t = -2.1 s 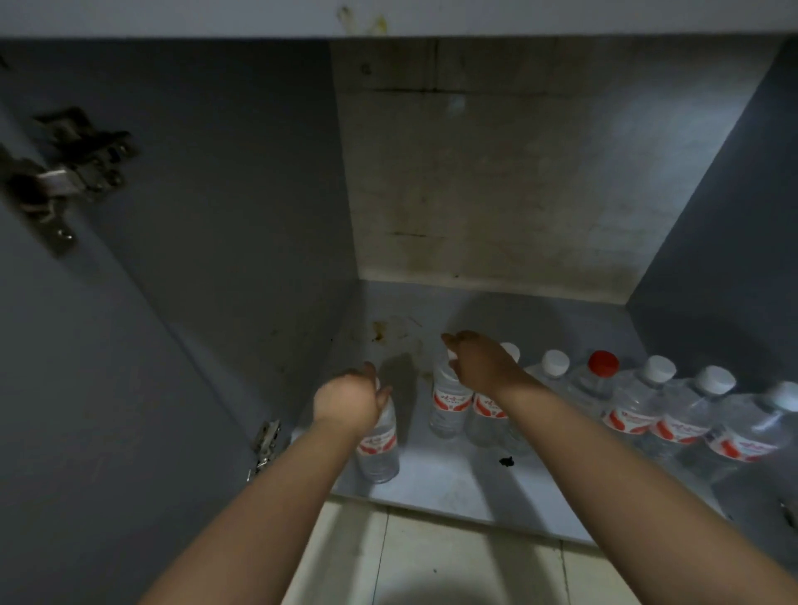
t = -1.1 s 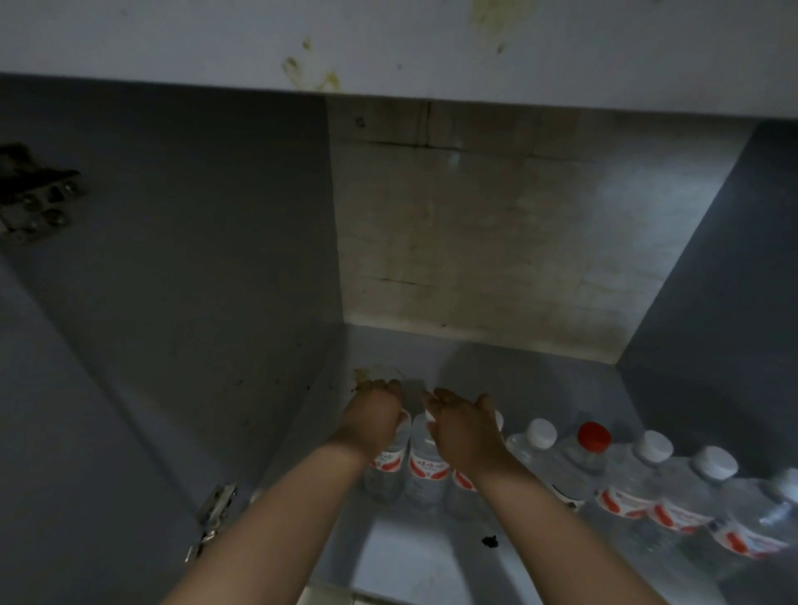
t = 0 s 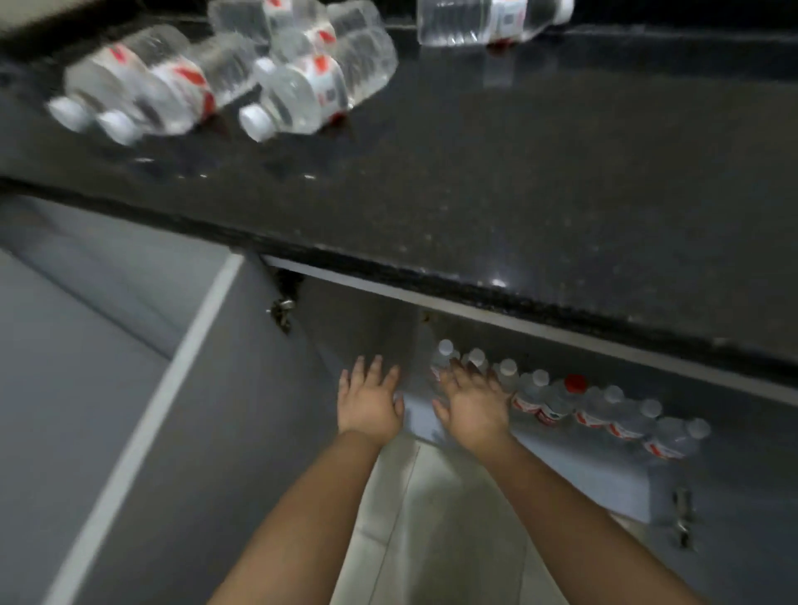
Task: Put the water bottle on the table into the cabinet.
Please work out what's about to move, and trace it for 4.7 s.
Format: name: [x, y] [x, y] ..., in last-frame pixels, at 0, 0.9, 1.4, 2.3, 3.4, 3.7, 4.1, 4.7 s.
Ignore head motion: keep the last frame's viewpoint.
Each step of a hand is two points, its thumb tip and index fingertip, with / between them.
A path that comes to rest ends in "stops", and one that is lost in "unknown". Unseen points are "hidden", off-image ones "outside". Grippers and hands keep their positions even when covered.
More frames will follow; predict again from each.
clear water bottle with white cap: [322, 87] [322, 87] [322, 87] [353, 76] [373, 43] [313, 236] outside [424, 464]
clear water bottle with white cap: [493, 20] [493, 20] [493, 20] [508, 96] [535, 83] hidden outside [507, 463]
left hand: [401, 393]/[395, 357] outside [359, 61]/[335, 30] [360, 84]/[348, 41] [303, 75]/[279, 54] outside outside [414, 468]/[416, 443]
right hand: [434, 391]/[440, 354] outside [484, 30]/outside [485, 108]/[454, 89] outside unknown

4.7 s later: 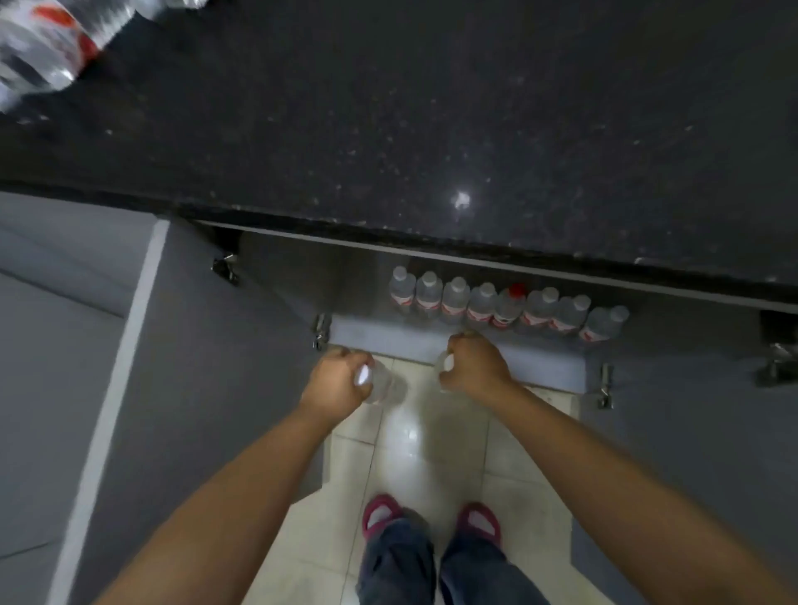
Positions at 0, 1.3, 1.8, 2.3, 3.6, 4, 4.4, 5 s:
clear water bottle with white cap: [378, 382] [366, 334] [362, 338] [347, 337] stops
clear water bottle with white cap: [448, 371] [412, 346] [410, 347] [399, 346] [415, 352] [381, 321] [371, 298] [376, 296]
left hand: [367, 387]/[368, 366] [357, 321]/[355, 302] [360, 321]/[352, 308] [328, 322]/[331, 304] [336, 318]/[336, 293] stops
right hand: [438, 376]/[446, 355] [406, 329]/[411, 312] [403, 331]/[409, 315] [388, 315]/[403, 313] [407, 333]/[411, 325] [378, 307]/[380, 298] [366, 277]/[366, 271] [369, 273]/[371, 268]

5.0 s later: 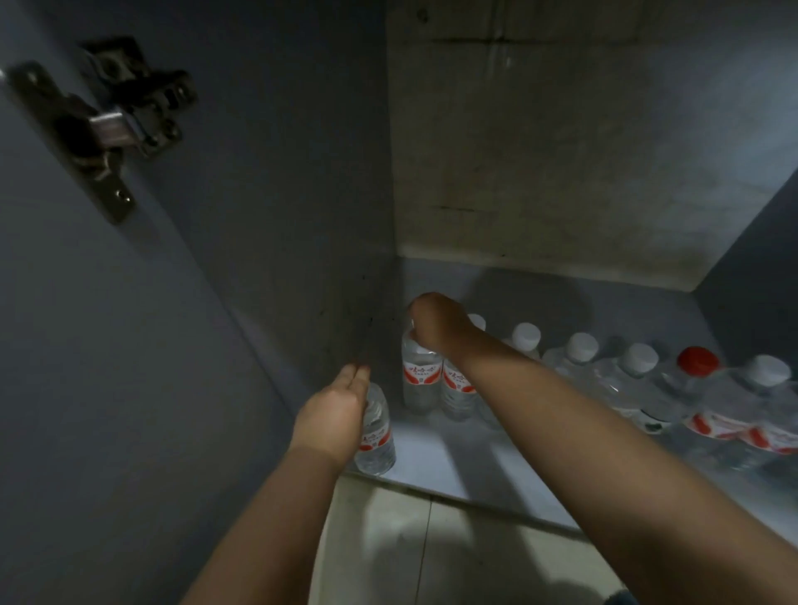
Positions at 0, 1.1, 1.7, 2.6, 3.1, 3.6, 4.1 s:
clear water bottle with white cap: [375, 434] [379, 365] [377, 356] stops
left hand: [357, 395]/[364, 354] [384, 311]/[378, 302] [375, 385]/[372, 339] unknown
right hand: [416, 323]/[416, 319] [426, 340]/[413, 294] [529, 477]/[498, 394] unknown

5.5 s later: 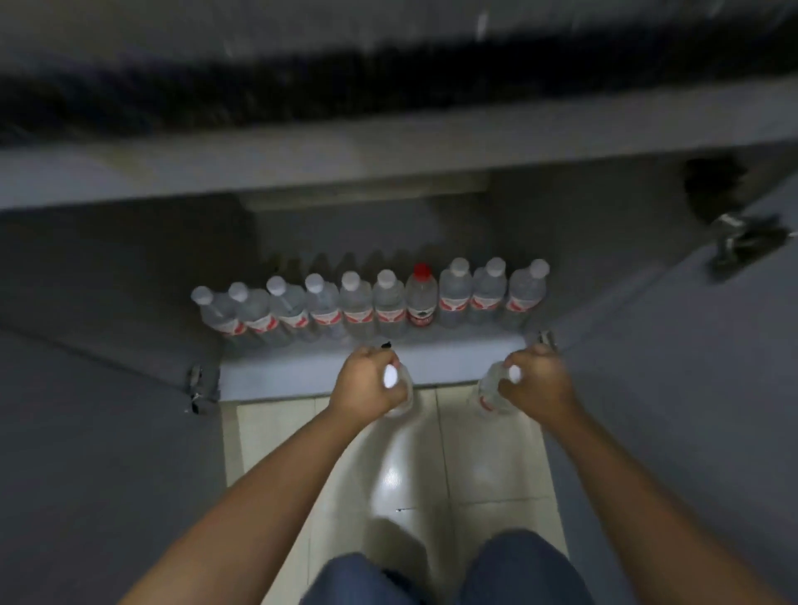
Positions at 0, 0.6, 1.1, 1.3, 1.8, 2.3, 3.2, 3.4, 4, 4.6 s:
clear water bottle with white cap: [398, 389] [409, 365] [412, 365] [413, 366] [412, 367] [417, 367] [488, 331] [485, 318] stops
clear water bottle with white cap: [494, 389] [478, 369] [463, 367] [463, 367] [511, 340] [515, 332] [515, 334] [520, 322] stops
left hand: [409, 392]/[397, 372] [408, 345]/[406, 320] [408, 341]/[407, 303] [408, 340]/[407, 302] [405, 339]/[403, 301] [413, 346]/[413, 323] [501, 311]/[497, 271] [482, 308]/[485, 279] [180, 470]/[192, 406] unknown
right hand: [495, 389]/[503, 394] [481, 346]/[484, 323] [467, 353]/[450, 327] [454, 339]/[470, 330] [523, 324]/[516, 315] [516, 293]/[516, 280] [529, 324]/[524, 320] [516, 361]/[516, 317] [292, 452]/[304, 372] unknown

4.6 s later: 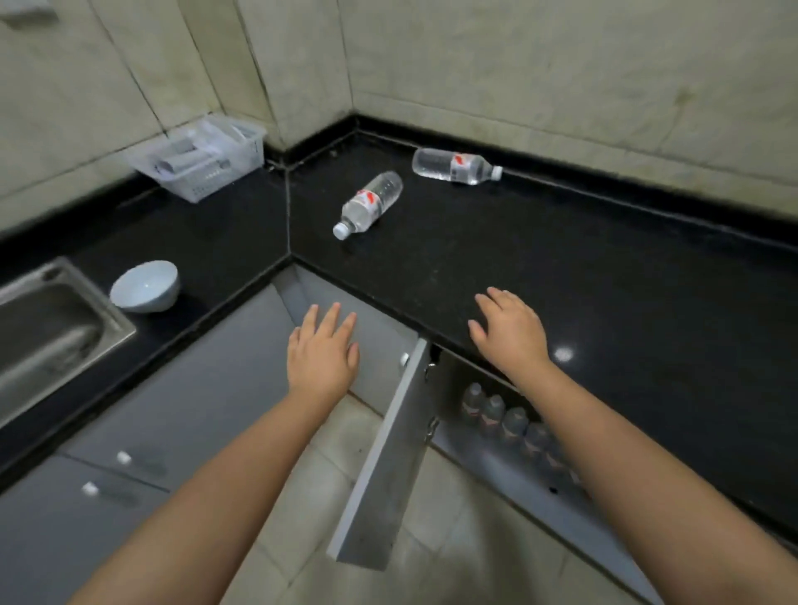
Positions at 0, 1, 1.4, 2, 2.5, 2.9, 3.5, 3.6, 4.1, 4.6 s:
clear water bottle with white cap: [369, 205] [372, 204] [380, 210] [451, 458] [542, 558] [541, 526] [549, 506] stops
clear water bottle with white cap: [455, 166] [449, 165] [456, 193] [562, 499] outside [618, 561] [601, 544] [600, 545] [598, 544] [610, 542]
left hand: [354, 337]/[349, 305] [350, 239]/[337, 225] [369, 240]/[358, 227] [467, 415]/[463, 396] [541, 568]/[531, 536] [541, 530]/[534, 509] [560, 489]/[554, 475] [559, 491]/[554, 477] [569, 490]/[547, 480] [551, 489]/[569, 469]
right hand: [473, 318]/[480, 288] [484, 190]/[486, 175] [471, 228]/[477, 220] [576, 446]/[579, 419] outside/[672, 602] [620, 556]/[628, 555] [600, 511]/[617, 519] [603, 520]/[618, 520] [605, 521]/[619, 516] [621, 527]/[630, 523]

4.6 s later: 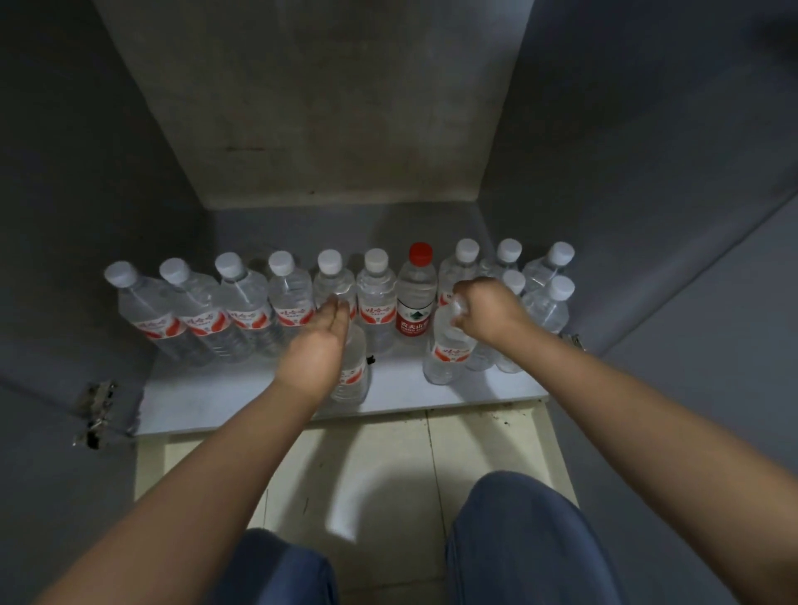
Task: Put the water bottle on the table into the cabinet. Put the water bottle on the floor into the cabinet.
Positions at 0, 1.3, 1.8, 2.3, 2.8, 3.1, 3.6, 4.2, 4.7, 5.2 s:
clear water bottle with white cap: [350, 367] [427, 327] [398, 316] stops
clear water bottle with white cap: [449, 344] [450, 316] stops
clear water bottle with white cap: hidden hidden hidden hidden hidden hidden hidden hidden outside [322, 401]
clear water bottle with white cap: hidden hidden hidden outside outside outside outside hidden outside [378, 402]
left hand: [332, 334]/[342, 283] [422, 309]/[422, 268] [228, 463]/[218, 404] unknown
right hand: [452, 314]/[459, 301] [461, 359]/[466, 299] [296, 411]/[313, 393] unknown

